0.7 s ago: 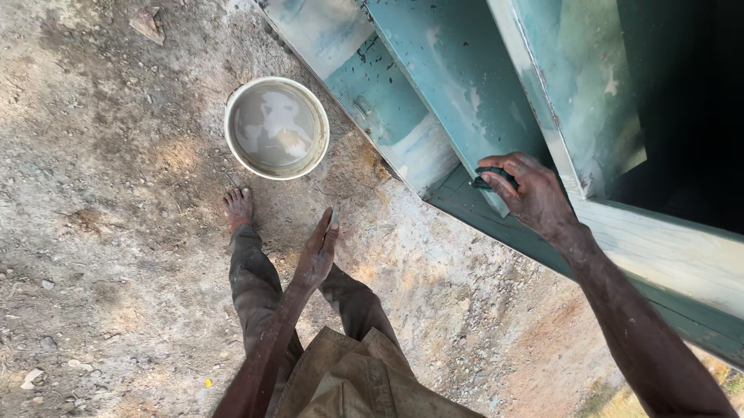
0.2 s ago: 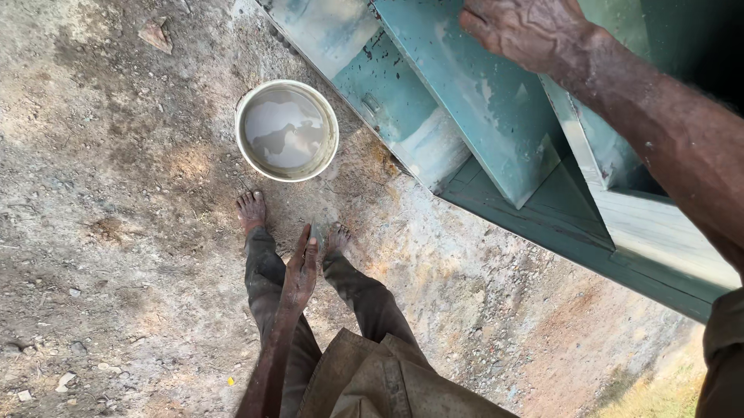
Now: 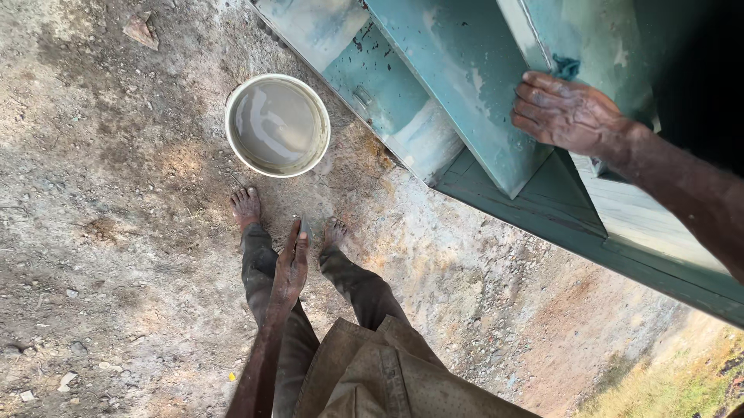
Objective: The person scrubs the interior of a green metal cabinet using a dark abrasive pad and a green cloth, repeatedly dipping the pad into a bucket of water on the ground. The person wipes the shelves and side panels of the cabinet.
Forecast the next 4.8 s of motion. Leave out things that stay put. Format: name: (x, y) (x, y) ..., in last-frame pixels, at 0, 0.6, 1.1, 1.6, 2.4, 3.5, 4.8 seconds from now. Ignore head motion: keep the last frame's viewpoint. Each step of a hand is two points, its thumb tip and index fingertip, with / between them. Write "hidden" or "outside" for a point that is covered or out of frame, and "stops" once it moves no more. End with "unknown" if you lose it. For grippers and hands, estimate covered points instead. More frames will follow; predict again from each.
green cloth: (565, 67) (437, 182) (327, 213) (248, 155) (261, 163) (663, 226) (542, 186)
dark gray abrasive pad: (301, 231) (369, 220) (348, 235) (295, 173) hidden (328, 230) (335, 260)
left hand: (303, 236)/(296, 222) (342, 217)/(355, 211) (335, 222)/(335, 222) (266, 157)/(256, 135) (281, 145)/(278, 146) (601, 209)/(646, 236) (510, 169)/(527, 192)
right hand: (540, 105)/(519, 103) (452, 166)/(447, 158) (364, 218)/(358, 209) (300, 165)/(310, 167) (282, 153)/(286, 150) (341, 229)/(338, 223) (345, 261)/(340, 252)

